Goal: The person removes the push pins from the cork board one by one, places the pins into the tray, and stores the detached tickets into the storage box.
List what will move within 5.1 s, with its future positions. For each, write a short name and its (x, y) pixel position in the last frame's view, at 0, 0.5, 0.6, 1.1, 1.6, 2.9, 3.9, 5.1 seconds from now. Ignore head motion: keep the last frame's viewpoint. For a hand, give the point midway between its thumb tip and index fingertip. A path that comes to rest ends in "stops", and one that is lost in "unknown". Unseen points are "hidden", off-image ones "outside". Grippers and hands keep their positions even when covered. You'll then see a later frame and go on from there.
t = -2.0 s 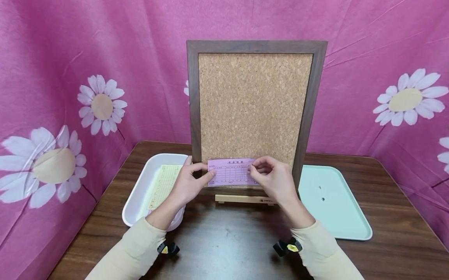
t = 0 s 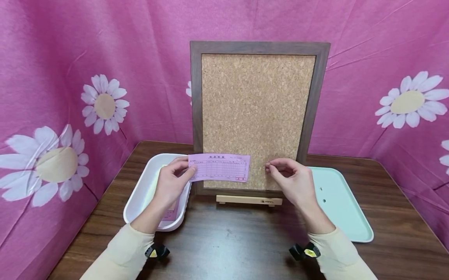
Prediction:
pink paper ticket: (219, 167) (208, 160) (205, 158) (196, 157) (189, 157) (165, 157) (158, 160) (148, 156)
small push pin: (267, 167) (272, 167) (273, 167) (279, 169) (283, 171) (305, 177) (317, 181) (321, 184)
left hand: (198, 168) (187, 163) (183, 162) (173, 159) (166, 155) (142, 149) (141, 145) (137, 144)
right hand: (275, 166) (281, 167) (282, 167) (288, 170) (292, 171) (315, 178) (327, 182) (332, 184)

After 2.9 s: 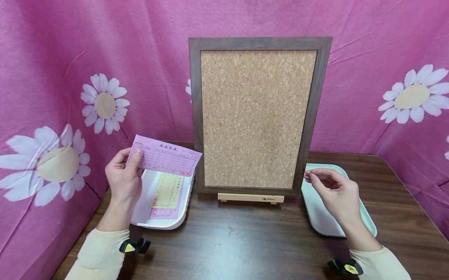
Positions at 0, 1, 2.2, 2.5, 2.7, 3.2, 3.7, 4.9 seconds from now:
pink paper ticket: (166, 156) (159, 158) (148, 155) (148, 156) (150, 160) (157, 172) (160, 180) (166, 177)
small push pin: (307, 175) (319, 179) (323, 182) (325, 183) (324, 183) (325, 186) (325, 188) (327, 192)
left hand: (142, 148) (142, 144) (137, 143) (138, 144) (141, 145) (155, 152) (164, 159) (169, 156)
right hand: (317, 176) (330, 179) (334, 182) (335, 182) (336, 182) (337, 186) (336, 190) (338, 196)

